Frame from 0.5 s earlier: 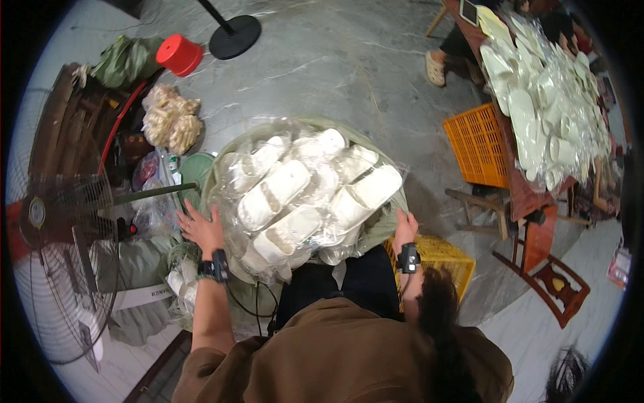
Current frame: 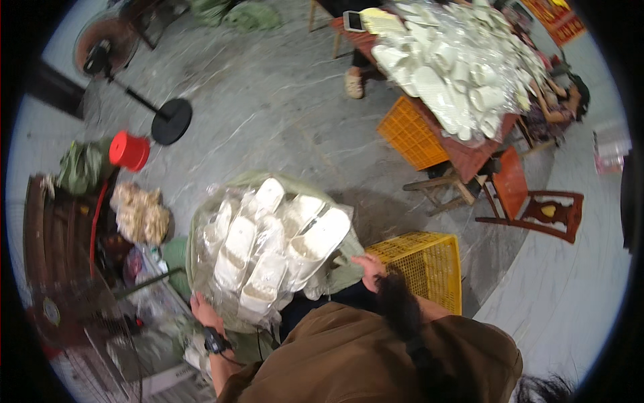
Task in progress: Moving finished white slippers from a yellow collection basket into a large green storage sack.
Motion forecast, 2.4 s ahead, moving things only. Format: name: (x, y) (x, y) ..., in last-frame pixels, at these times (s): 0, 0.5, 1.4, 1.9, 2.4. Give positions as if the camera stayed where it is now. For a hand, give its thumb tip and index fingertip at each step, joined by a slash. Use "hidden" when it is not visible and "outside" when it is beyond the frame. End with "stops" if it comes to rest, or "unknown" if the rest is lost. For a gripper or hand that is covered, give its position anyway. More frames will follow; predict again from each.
large green sack of white slippers: (270, 252) (295, 223) (351, 166) (383, 141) (364, 115)
left hand: (196, 294)/(197, 293) (199, 280)/(195, 275) (235, 208)/(237, 207) (269, 134)/(269, 136) (285, 48)/(284, 54)
right hand: (360, 259)/(357, 259) (378, 266)/(380, 271) (433, 246)/(431, 250) (424, 251)/(420, 255) (390, 207)/(390, 216)

